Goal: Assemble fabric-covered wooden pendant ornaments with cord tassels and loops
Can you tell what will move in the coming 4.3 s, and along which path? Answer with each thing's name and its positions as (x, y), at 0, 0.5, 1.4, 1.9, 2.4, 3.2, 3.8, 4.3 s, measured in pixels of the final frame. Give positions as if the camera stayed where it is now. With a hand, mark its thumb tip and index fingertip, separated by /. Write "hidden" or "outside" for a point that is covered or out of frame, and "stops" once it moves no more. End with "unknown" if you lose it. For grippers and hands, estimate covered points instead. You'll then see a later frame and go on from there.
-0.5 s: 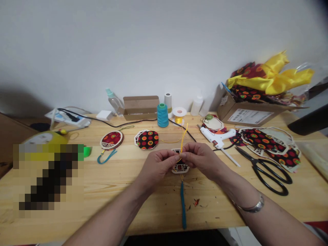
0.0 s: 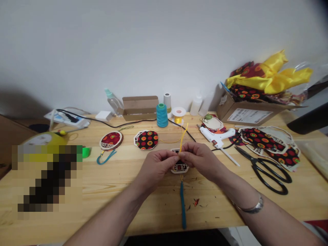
yellow cord: (180, 148) (181, 148) (184, 142) (184, 144) (181, 146) (181, 147) (176, 146) (175, 147)
left hand: (181, 157)/(182, 160) (181, 157)/(182, 160) (175, 153)/(176, 154) (177, 162)/(185, 160) (181, 159)/(185, 152) (181, 158)/(182, 162) (179, 153)/(179, 157) (177, 151)/(178, 152)
right hand: (178, 153)/(183, 158) (178, 155)/(181, 157) (184, 147)/(186, 152) (180, 148)/(186, 153) (180, 153)/(182, 157) (179, 155)/(183, 159) (182, 154)/(180, 158) (179, 158)/(179, 160)

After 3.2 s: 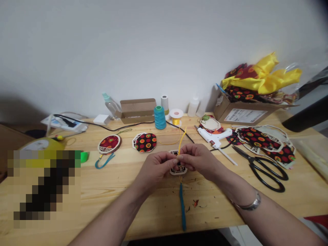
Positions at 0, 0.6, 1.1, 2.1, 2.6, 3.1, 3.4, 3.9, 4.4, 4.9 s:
left hand: (180, 159)/(181, 163) (177, 155)/(177, 158) (175, 153)/(176, 154) (176, 154)/(178, 156) (179, 157)/(179, 164) (181, 158)/(181, 163) (180, 157)/(180, 163) (179, 156)/(178, 163) (177, 155)/(177, 160) (184, 165)/(183, 169)
right hand: (177, 157)/(182, 161) (180, 155)/(178, 160) (177, 160)/(178, 162) (177, 149)/(175, 156) (176, 153)/(180, 158) (178, 154)/(178, 159) (177, 151)/(178, 159) (177, 156)/(180, 158) (181, 150)/(185, 156) (179, 149)/(184, 155)

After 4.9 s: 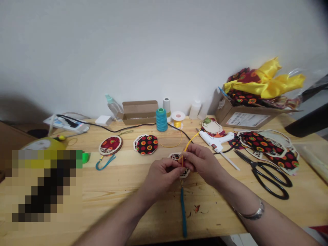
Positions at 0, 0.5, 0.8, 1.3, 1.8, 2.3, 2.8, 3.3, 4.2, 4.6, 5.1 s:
yellow cord: (186, 150) (183, 150) (181, 152) (182, 152) (182, 152) (174, 150) (173, 150) (177, 149) (186, 158) (182, 154) (179, 151)
left hand: (186, 169)/(185, 173) (178, 160)/(177, 151) (183, 165)/(183, 158) (181, 165)/(184, 166) (181, 163)/(182, 165) (177, 156)/(178, 158) (177, 155)/(177, 157) (178, 157)/(177, 162) (185, 169)/(183, 174) (181, 163)/(180, 168) (179, 160)/(181, 163)
right hand: (181, 152)/(186, 158) (180, 156)/(185, 162) (181, 158)/(183, 164) (180, 159)/(185, 164) (179, 160)/(184, 164) (182, 156)/(181, 160) (175, 171)/(175, 173) (182, 151)/(180, 159) (188, 143)/(193, 153) (200, 132)/(193, 145) (176, 159)/(178, 160)

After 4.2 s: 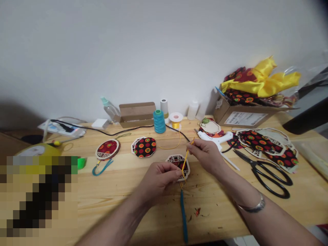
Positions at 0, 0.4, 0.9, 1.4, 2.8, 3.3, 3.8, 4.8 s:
yellow cord: (185, 160) (180, 157) (177, 153) stops
left hand: (184, 172)/(182, 177) (180, 166)/(179, 171) (178, 163)/(179, 166) (178, 162)/(180, 168) (179, 165)/(181, 165) (182, 167)/(179, 170) (180, 169)/(185, 171) (180, 166)/(181, 162)
right hand: (187, 145)/(192, 154) (198, 133)/(192, 146) (174, 162)/(176, 163) (175, 159)/(180, 166) (177, 160)/(181, 165) (180, 158)/(183, 162) (179, 159)/(183, 162) (179, 162)/(180, 164)

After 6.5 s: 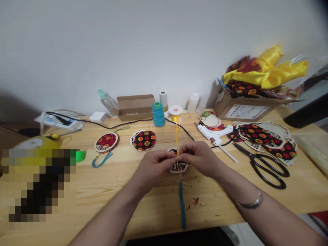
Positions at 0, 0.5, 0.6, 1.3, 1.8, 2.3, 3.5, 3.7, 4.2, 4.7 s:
yellow cord: (177, 149) (176, 149) (175, 149) (169, 147) (170, 147) (173, 146) (179, 146) stops
left hand: (179, 160)/(182, 161) (180, 160)/(179, 165) (178, 159)/(178, 161) (170, 149)/(171, 151) (173, 151)/(173, 152) (175, 154)/(176, 155) (178, 156)/(178, 159) (179, 157)/(178, 160) (178, 156)/(177, 162) (178, 156)/(177, 159)
right hand: (177, 159)/(179, 160) (176, 161)/(179, 160) (176, 158)/(177, 157) (174, 158)/(175, 161) (172, 169)/(172, 170) (171, 154)/(171, 153) (175, 154)/(180, 157) (175, 153)/(180, 157) (176, 153)/(180, 159) (178, 151)/(182, 158)

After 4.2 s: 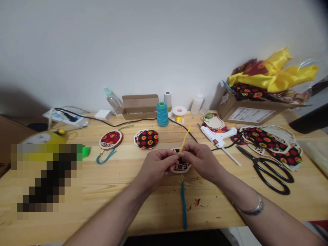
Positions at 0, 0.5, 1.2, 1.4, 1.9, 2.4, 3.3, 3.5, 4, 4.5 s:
yellow cord: (182, 147) (182, 147) (183, 147) (183, 146) (183, 148) (183, 148) (175, 149) stops
left hand: (181, 156)/(180, 162) (182, 156)/(180, 159) (181, 160)/(184, 160) (180, 160)/(185, 160) (179, 159)/(181, 156) (179, 158)/(182, 154) (178, 154)/(176, 155) (177, 152)/(176, 154) (176, 151)/(175, 152) (174, 152)/(172, 152)
right hand: (179, 153)/(183, 159) (181, 151)/(185, 158) (181, 152)/(185, 157) (181, 152)/(184, 156) (181, 153)/(183, 156) (181, 154)/(182, 158) (182, 153)/(181, 158) (180, 153)/(185, 160) (178, 163)/(177, 165) (178, 164)/(178, 168)

